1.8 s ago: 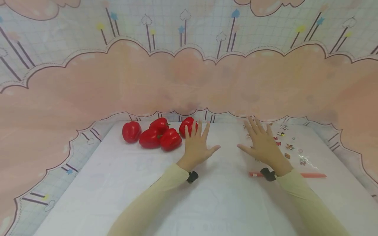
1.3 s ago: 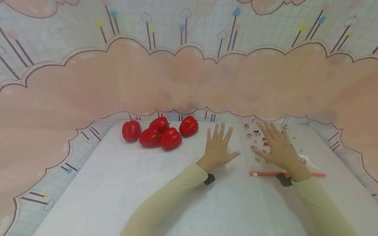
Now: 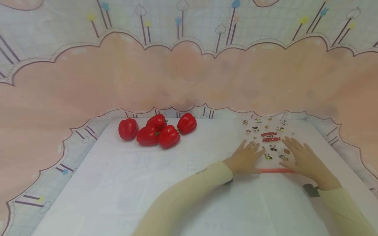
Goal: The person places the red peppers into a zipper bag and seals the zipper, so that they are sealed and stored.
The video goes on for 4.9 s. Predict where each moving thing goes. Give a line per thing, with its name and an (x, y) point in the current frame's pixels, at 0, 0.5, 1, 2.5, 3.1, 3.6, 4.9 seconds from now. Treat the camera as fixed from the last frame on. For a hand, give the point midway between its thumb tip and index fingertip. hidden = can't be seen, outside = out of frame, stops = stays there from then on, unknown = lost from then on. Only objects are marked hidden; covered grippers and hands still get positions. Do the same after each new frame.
clear cartoon-printed zipper bag: (277, 142) (277, 142) (276, 142) (273, 142) (270, 143) (269, 145) (267, 149)
left hand: (260, 161) (259, 165) (256, 169) (251, 163) (253, 154) (251, 154) (247, 145)
right hand: (276, 150) (280, 155) (279, 163) (278, 160) (271, 157) (268, 164) (259, 160)

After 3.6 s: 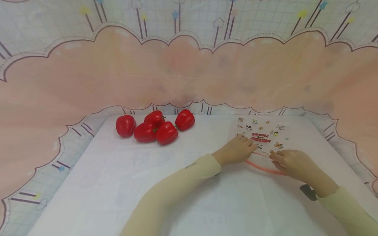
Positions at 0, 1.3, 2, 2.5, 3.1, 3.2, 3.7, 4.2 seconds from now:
clear cartoon-printed zipper bag: (266, 141) (265, 144) (260, 143) (257, 143) (256, 142) (255, 141) (254, 143) (253, 145)
left hand: (249, 150) (244, 141) (241, 139) (241, 139) (216, 131) (211, 134) (215, 140) (219, 135)
right hand: (266, 160) (256, 156) (251, 153) (242, 143) (249, 145) (248, 145) (240, 144) (232, 144)

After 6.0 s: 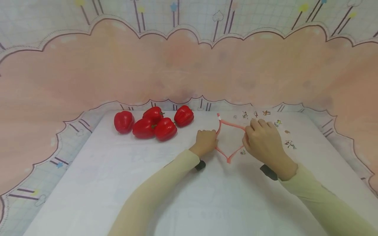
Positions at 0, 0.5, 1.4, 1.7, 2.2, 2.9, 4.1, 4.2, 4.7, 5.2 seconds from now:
clear cartoon-printed zipper bag: (255, 134) (257, 141) (260, 144) (259, 140) (257, 138) (254, 139) (257, 137) stops
left hand: (212, 139) (218, 134) (229, 126) (224, 124) (220, 149) (221, 152) (191, 133) (187, 131) (165, 125) (160, 128)
right hand: (246, 134) (241, 138) (242, 151) (247, 145) (245, 138) (239, 136) (241, 132) (242, 132) stops

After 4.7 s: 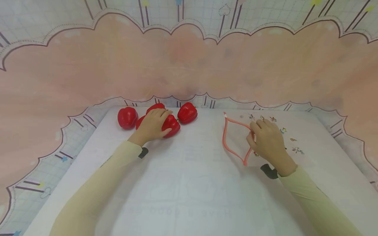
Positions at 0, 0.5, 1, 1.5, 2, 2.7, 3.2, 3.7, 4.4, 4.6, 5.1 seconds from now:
red bell pepper: (169, 126) (169, 126) (169, 126) (173, 128) (174, 128) (179, 129) (180, 128) (182, 129) (191, 133) (196, 133) (211, 135)
left hand: (168, 122) (163, 124) (162, 126) (166, 129) (166, 130) (172, 129) (172, 129) (175, 130) (184, 133) (188, 133) (202, 135)

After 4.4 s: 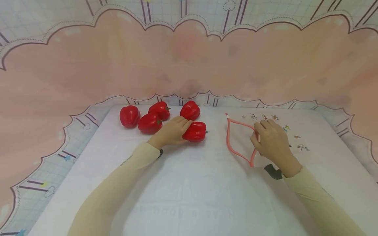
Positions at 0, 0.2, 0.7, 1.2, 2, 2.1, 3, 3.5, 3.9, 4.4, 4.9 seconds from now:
red bell pepper: (194, 132) (199, 132) (214, 135) (224, 136) (234, 137) (235, 138) (239, 139) (241, 139) (240, 138) (245, 138) (245, 138)
left hand: (187, 132) (191, 132) (206, 134) (216, 136) (225, 137) (226, 137) (227, 137) (227, 137) (226, 136) (214, 131) (198, 126)
right hand: (254, 132) (253, 132) (254, 132) (253, 132) (252, 130) (252, 130) (252, 131) (252, 132) (251, 130) (254, 125) (258, 123)

